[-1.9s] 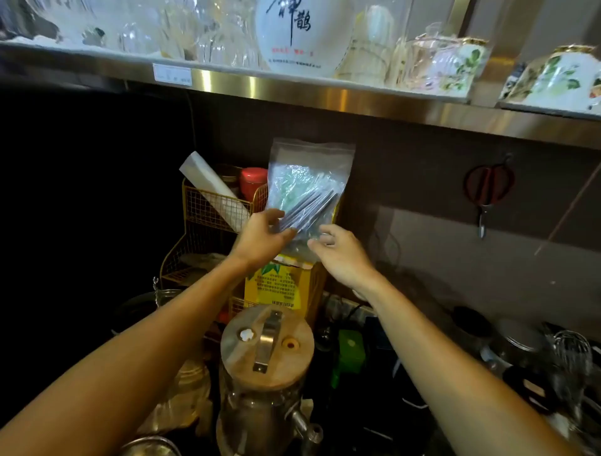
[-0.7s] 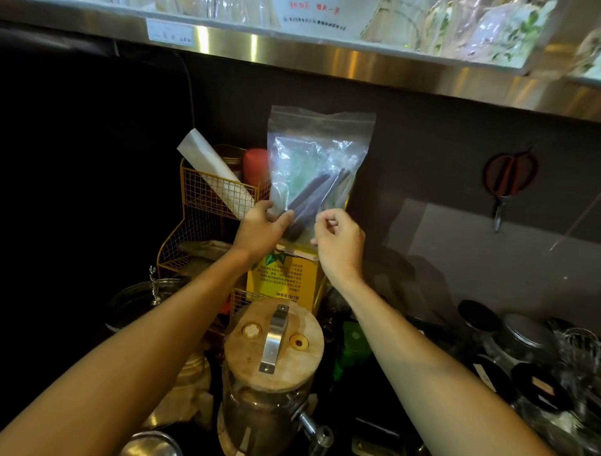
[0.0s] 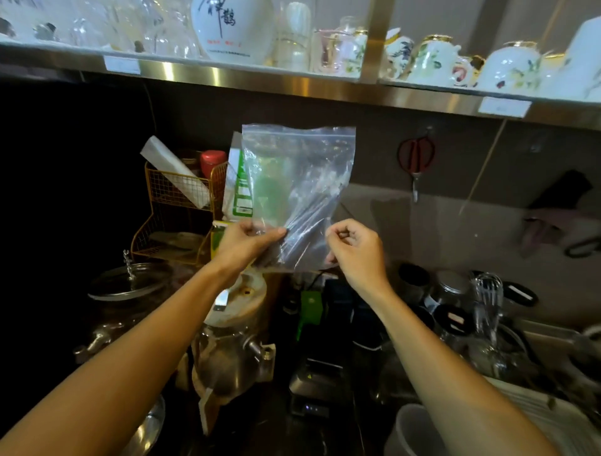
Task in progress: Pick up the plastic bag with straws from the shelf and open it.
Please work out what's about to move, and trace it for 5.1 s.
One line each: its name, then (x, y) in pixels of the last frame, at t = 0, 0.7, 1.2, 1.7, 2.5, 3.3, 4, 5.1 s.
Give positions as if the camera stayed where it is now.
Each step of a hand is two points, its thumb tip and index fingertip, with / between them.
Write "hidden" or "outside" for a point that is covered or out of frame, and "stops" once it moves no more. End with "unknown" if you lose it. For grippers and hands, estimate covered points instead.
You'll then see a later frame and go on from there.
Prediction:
clear zip plastic bag: (297, 197) (416, 369) outside outside outside outside outside outside
bunch of wrapped brown straws: (308, 218) (417, 398) outside outside outside outside outside outside
left hand: (289, 237)/(278, 239) (395, 408)/(384, 392) outside (405, 452)/(409, 442) outside outside outside outside/(449, 421)
right hand: (333, 239)/(331, 244) (454, 383)/(451, 393) outside outside outside outside outside outside

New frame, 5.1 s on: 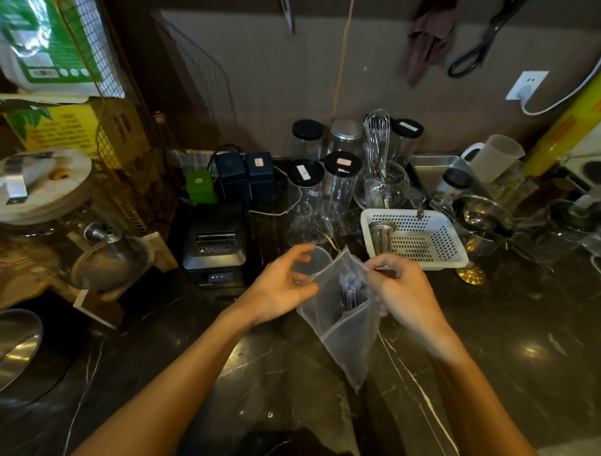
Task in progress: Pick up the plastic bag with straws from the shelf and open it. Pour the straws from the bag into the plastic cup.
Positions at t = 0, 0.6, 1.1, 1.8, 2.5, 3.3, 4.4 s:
clear zip plastic bag: (345, 318) (339, 320) (345, 306) (353, 259) (361, 243) (350, 221) (334, 205)
bunch of wrapped brown straws: (351, 301) (346, 304) (356, 305) (366, 278) (385, 245) (363, 221) (338, 214)
left hand: (317, 286)/(315, 244) (322, 275)/(332, 264) (346, 263)/(363, 257) (313, 218)/(310, 185) (306, 224)/(311, 229) (288, 226)/(289, 215) (275, 242)/(277, 236)
right hand: (364, 272)/(358, 268) (361, 274)/(356, 271) (373, 318)/(360, 318) (389, 292)/(384, 283) (437, 249)/(430, 240) (415, 190)/(406, 199) (387, 158)/(382, 154)

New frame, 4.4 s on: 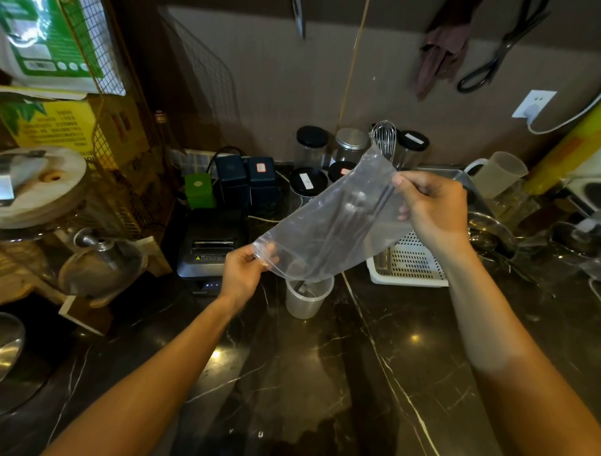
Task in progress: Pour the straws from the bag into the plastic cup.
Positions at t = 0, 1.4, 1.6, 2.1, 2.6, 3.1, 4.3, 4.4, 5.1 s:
clear zip plastic bag: (338, 221) (335, 203) (336, 206) (336, 199) (336, 207) (337, 184) (323, 192) (317, 190) (325, 171)
bunch of wrapped brown straws: (342, 230) (336, 231) (335, 234) (310, 262) (309, 263) (310, 263) (304, 274) stops
left hand: (274, 255)/(277, 248) (266, 237)/(270, 233) (268, 242)/(274, 237) (270, 239)/(276, 236) (269, 242)/(273, 239) (276, 237)/(281, 233) (266, 247)/(270, 241) (264, 246)/(267, 240) (280, 226)/(286, 213)
right hand: (397, 178)/(392, 173) (395, 154)/(387, 170) (395, 153)/(385, 166) (400, 151)/(391, 160) (395, 161)/(392, 178) (399, 128)/(389, 133) (370, 150)/(368, 142) (369, 165)/(370, 152) (403, 160)/(399, 167)

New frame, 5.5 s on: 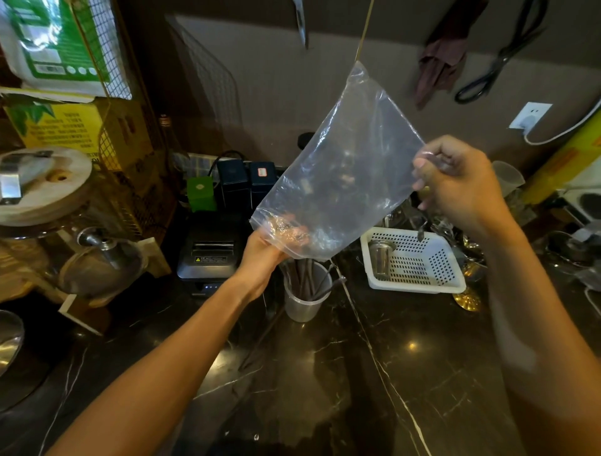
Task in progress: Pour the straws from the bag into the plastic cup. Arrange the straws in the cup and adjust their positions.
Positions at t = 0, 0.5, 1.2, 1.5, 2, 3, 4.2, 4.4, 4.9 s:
clear zip plastic bag: (342, 171) (349, 186) (383, 256) (413, 295) (415, 355) (409, 359) stops
single wrapped brown straw: (262, 338) (262, 338) (262, 338) (262, 338) (262, 338) (284, 308) (308, 273) (311, 259) (300, 246)
left hand: (302, 237)/(300, 220) (281, 221)/(286, 220) (322, 251)/(325, 246) (363, 287)/(367, 285) (375, 361)/(373, 363) (275, 325)/(264, 310) (302, 285)/(308, 277) (307, 272)/(313, 272) (300, 246)/(305, 248)
right hand: (418, 159)/(415, 165) (438, 178)/(438, 184) (467, 250)/(457, 255) (482, 303)/(478, 309) (473, 373)/(478, 379) (295, 332)/(292, 333) (302, 293)/(297, 291) (324, 281)/(323, 273) (347, 290)/(348, 281)

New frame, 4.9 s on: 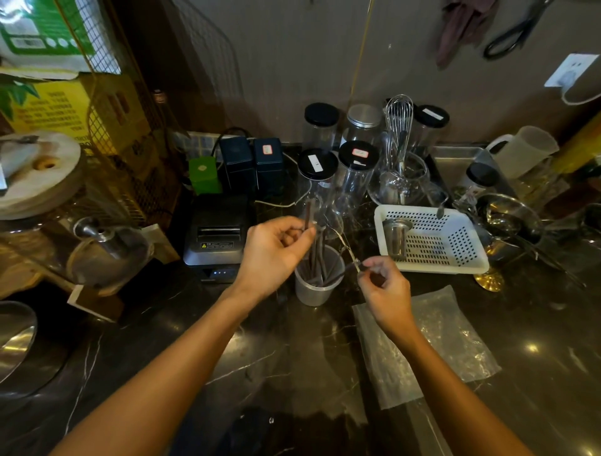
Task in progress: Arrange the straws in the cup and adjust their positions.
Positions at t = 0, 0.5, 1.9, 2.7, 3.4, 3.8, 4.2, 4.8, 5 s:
bunch of wrapped brown straws: (316, 263) (316, 263) (319, 272) (318, 286) (314, 274) (321, 276) (318, 270) stops
left hand: (310, 231)/(315, 233) (308, 269)/(312, 264) (307, 268)/(301, 236) (322, 279)/(330, 263) (308, 267)/(299, 248) (319, 267)/(320, 262) (308, 272)/(299, 251) (311, 265)/(311, 250) (311, 265)/(311, 260)
right hand: (361, 275)/(362, 265) (338, 275)/(340, 271) (337, 267)/(340, 274) (332, 260)/(329, 257) (317, 287)/(316, 294) (335, 283)/(342, 280) (330, 269)/(329, 269) (318, 273)/(323, 272) (329, 265)/(329, 265)

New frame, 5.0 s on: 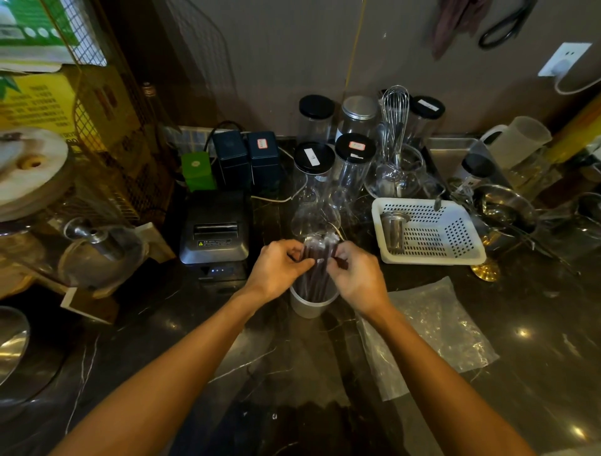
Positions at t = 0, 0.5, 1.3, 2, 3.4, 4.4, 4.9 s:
bunch of wrapped brown straws: (317, 266) (316, 265) (319, 266) (316, 265) (313, 267) (317, 260) (323, 220)
translucent plastic cup: (313, 295) (313, 295) (313, 295) (313, 295) (313, 295) (312, 290) (325, 241)
left hand: (311, 261)/(311, 256) (313, 272)/(308, 244) (315, 260)/(316, 251) (307, 261)/(300, 258) (304, 251)/(308, 253) (300, 266)/(304, 264) (309, 225)/(310, 221)
right hand: (329, 260)/(329, 261) (325, 271)/(327, 260) (329, 253)/(341, 208) (326, 259)/(336, 239) (327, 252)/(326, 261) (334, 267)/(335, 280) (343, 219)/(340, 234)

